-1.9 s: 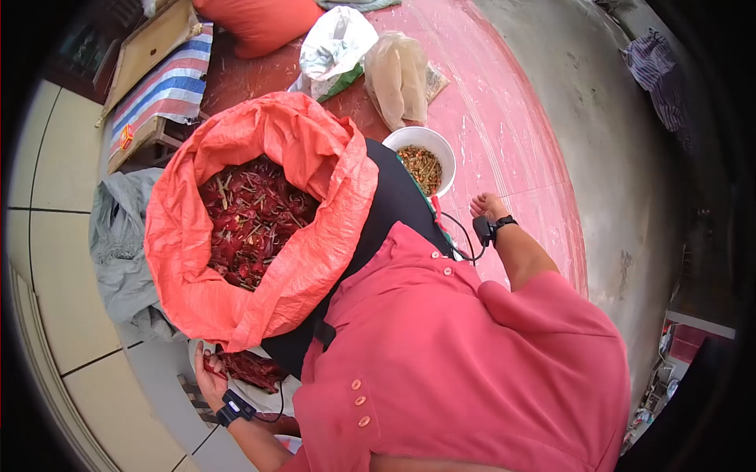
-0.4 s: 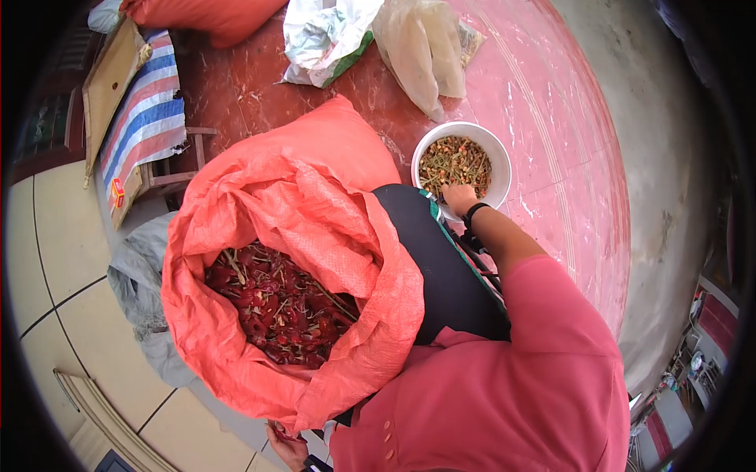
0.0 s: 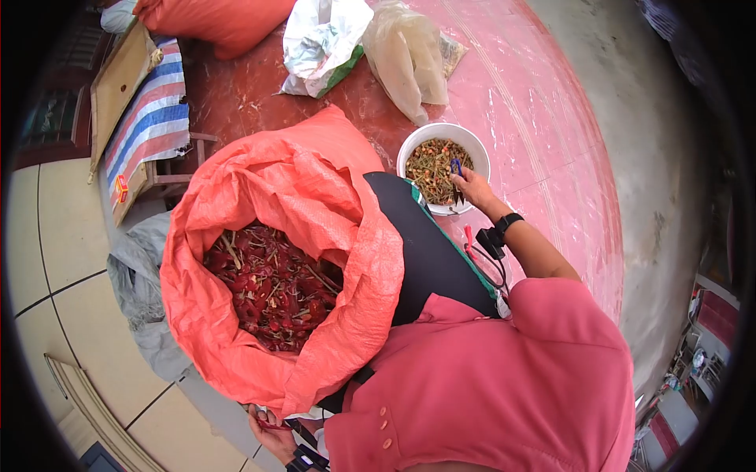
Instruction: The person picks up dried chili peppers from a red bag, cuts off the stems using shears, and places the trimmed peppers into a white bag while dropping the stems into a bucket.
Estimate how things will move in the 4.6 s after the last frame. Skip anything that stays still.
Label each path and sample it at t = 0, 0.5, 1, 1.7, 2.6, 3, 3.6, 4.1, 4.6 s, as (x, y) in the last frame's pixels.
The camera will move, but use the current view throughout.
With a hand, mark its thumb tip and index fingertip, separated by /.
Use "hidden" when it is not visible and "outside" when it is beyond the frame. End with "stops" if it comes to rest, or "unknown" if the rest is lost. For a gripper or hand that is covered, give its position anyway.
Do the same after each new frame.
small blue-handled shears: (457, 169) (464, 194) (512, 169) (249, 426) (422, 202) (350, 301) (284, 434) stops
dried red chili pepper: (272, 424) (259, 439) (259, 417) (226, 446) (250, 415) (251, 426) (253, 437) (260, 436) (266, 436)
left hand: (246, 414)/(250, 403) (250, 444)/(227, 416) (271, 421)/(228, 387) (231, 453)/(216, 433) (253, 423)/(240, 399) (257, 437)/(250, 417) (254, 442)/(247, 430) unknown
right hand: (452, 177)/(455, 179) (453, 193)/(444, 201) (522, 166)/(510, 169) (222, 425)/(243, 421) (407, 213)/(413, 178) (356, 322)/(354, 291) (298, 442)/(274, 427) (298, 445)/(277, 429) (297, 440)/(279, 424)

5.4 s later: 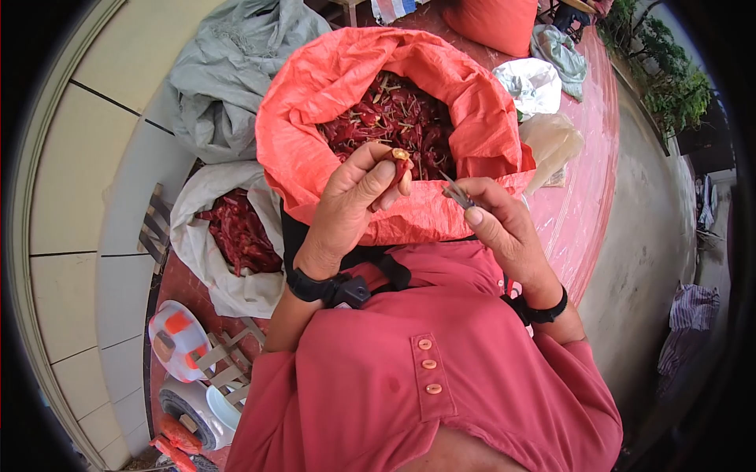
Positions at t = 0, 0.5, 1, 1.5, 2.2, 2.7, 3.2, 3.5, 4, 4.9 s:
small blue-handled shears: (462, 197) (445, 181) (438, 174) (444, 187) (455, 186) (447, 196) (463, 178) (488, 166) (543, 215) (539, 181)
dried red chili pepper: (397, 164) (408, 167) (421, 170) (423, 175) (424, 177) (420, 181) (416, 185) (387, 193) hidden hidden
left hand: (386, 161)/(401, 158) (400, 163)/(415, 164) (415, 169)/(421, 168) (414, 174)/(425, 171) (418, 183)/(415, 175) (423, 194)/(422, 184) (417, 185)/(416, 185) (390, 192)/(392, 192) (236, 228)/(226, 216) (358, 125)/(352, 120)
right hand: (464, 213)/(451, 194) (445, 197)/(437, 179) (439, 186)/(438, 174) (453, 181)/(430, 195) (440, 192)/(445, 175) (443, 200)/(444, 182) (446, 186)/(444, 187) (475, 171)/(476, 169) (536, 215)/(539, 214) (529, 181)/(525, 181)

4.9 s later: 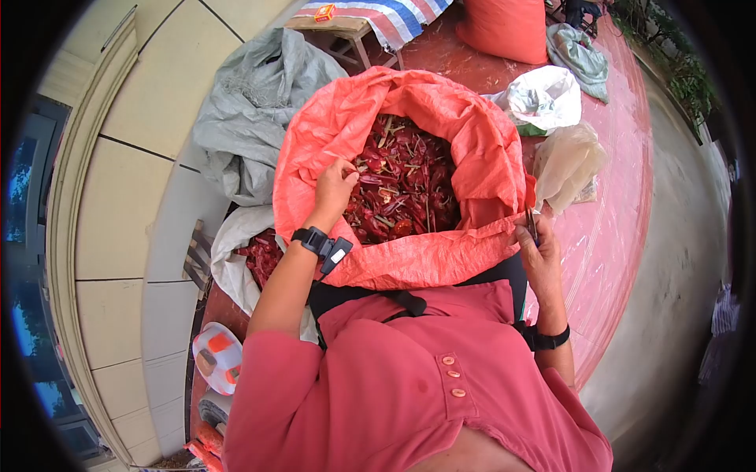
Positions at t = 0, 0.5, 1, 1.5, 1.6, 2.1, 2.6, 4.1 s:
small blue-handled shears: (532, 225) (454, 171) (453, 183) (415, 199) (409, 201) (405, 211) (414, 228) (406, 229)
dried red chili pepper: (354, 169) (407, 179) (421, 195) (390, 221) (385, 225) (386, 231) (381, 236) (388, 238)
left hand: (358, 177)/(353, 172) (386, 179)/(386, 170) (427, 206)/(420, 180) (398, 228)/(392, 227) (393, 235)/(386, 233) (389, 246)/(387, 239) (387, 244)/(387, 243) (388, 242)/(382, 260)
right hand: (519, 227)/(516, 226) (437, 185)/(434, 180) (429, 193)/(431, 193) (392, 211)/(397, 215) (390, 216)/(393, 221) (395, 216)/(393, 221) (390, 239)/(398, 239) (397, 245)/(398, 235)

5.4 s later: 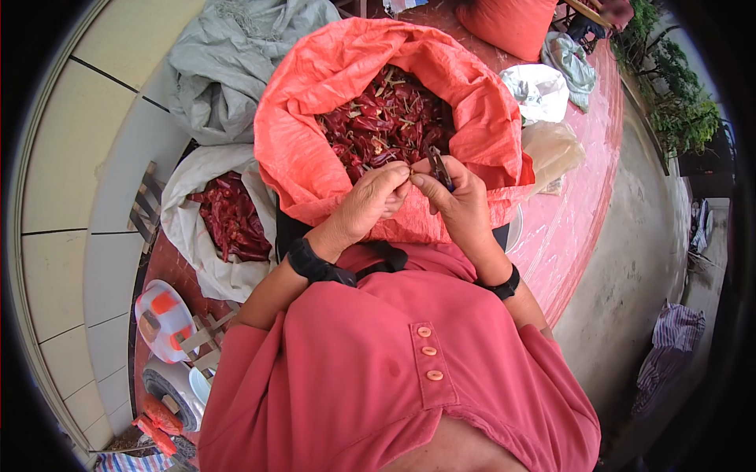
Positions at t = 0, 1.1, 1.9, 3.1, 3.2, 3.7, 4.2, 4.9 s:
small blue-handled shears: (439, 170) (447, 170) (451, 179) (556, 219) (556, 211) (456, 142) (444, 163) (472, 160)
dried red chili pepper: hidden hidden hidden hidden hidden (417, 145) (423, 153) (431, 164)
left hand: (404, 168)/(399, 194) (377, 216)/(371, 217) (366, 212)/(372, 213) (370, 127)/(357, 117) (364, 134)/(350, 119) (417, 159)/(408, 139) (431, 156)/(433, 159) (434, 155)/(439, 163)
right hand: (416, 179)/(415, 172) (438, 177)/(441, 181) (435, 186)/(433, 189) (543, 217)/(544, 211) (541, 209)/(542, 202) (429, 154)/(432, 141) (436, 157)/(441, 153) (450, 155)/(443, 156)

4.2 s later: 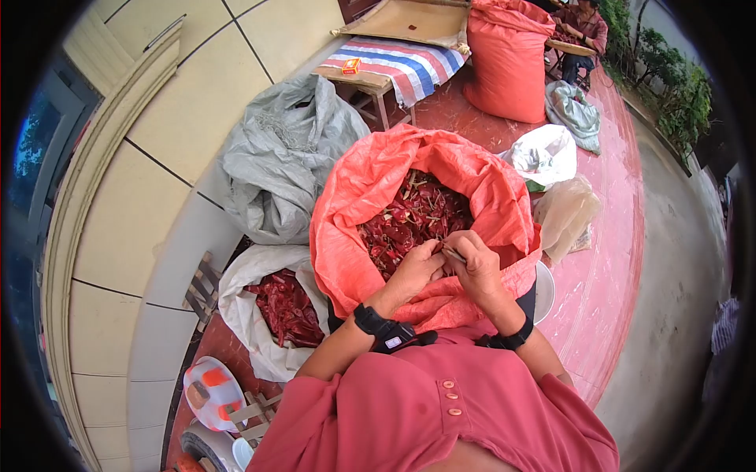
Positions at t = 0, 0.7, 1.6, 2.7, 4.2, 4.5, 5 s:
small blue-handled shears: (456, 255) (478, 247) (571, 264) (489, 275) (473, 250) (470, 240) (452, 265)
dried red chili pepper: (439, 249) (445, 257) (294, 271) hidden hidden hidden hidden
dried red chili pepper: hidden hidden hidden hidden (447, 254) (420, 257) (418, 259)
left hand: (447, 250)/(450, 251) (445, 250)/(452, 255) (298, 266)/(293, 258) (397, 231)/(398, 223) (446, 262)/(446, 259) (434, 255)/(431, 255) (426, 259)/(421, 260)
right hand: (450, 251)/(453, 247) (460, 247)/(455, 249) (560, 260)/(561, 255) (477, 276)/(477, 271) (460, 248)/(459, 260) (468, 246)/(463, 248) (450, 271)/(457, 261)

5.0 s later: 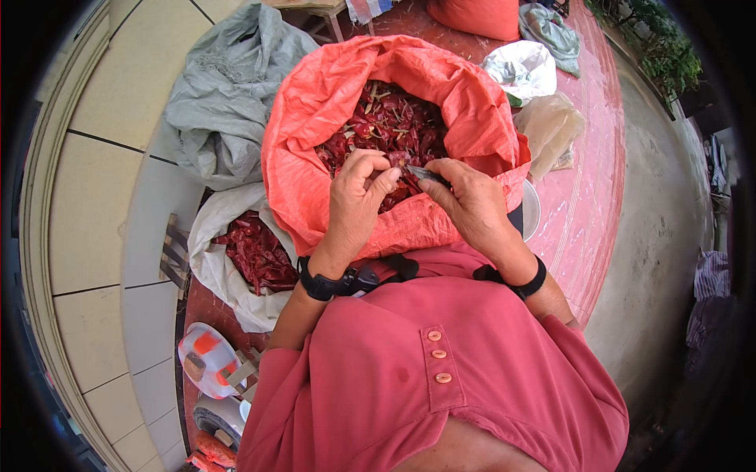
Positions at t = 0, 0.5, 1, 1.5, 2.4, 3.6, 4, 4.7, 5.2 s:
small blue-handled shears: (428, 176) (428, 179) (429, 179) (423, 177) (476, 167) (466, 183) (553, 185) (540, 201) (564, 180)
dried red chili pepper: (385, 172) (398, 177) (399, 176) (406, 180) (401, 191) (404, 205) (253, 222) hidden hidden
left hand: (395, 171)/(388, 174) (405, 176)/(397, 180) (406, 177)/(395, 180) (412, 185)/(400, 186) (407, 195)/(403, 185) (411, 213)/(411, 203) (261, 226)/(255, 216) (364, 140)/(373, 127) (381, 135)/(379, 114)
right hand: (426, 184)/(433, 171) (423, 187)/(432, 179) (422, 188)/(429, 181) (423, 183)/(423, 189) (478, 137)/(464, 148) (444, 189)/(442, 191) (540, 182)/(546, 181) (530, 202)/(534, 207) (547, 175)/(545, 181)

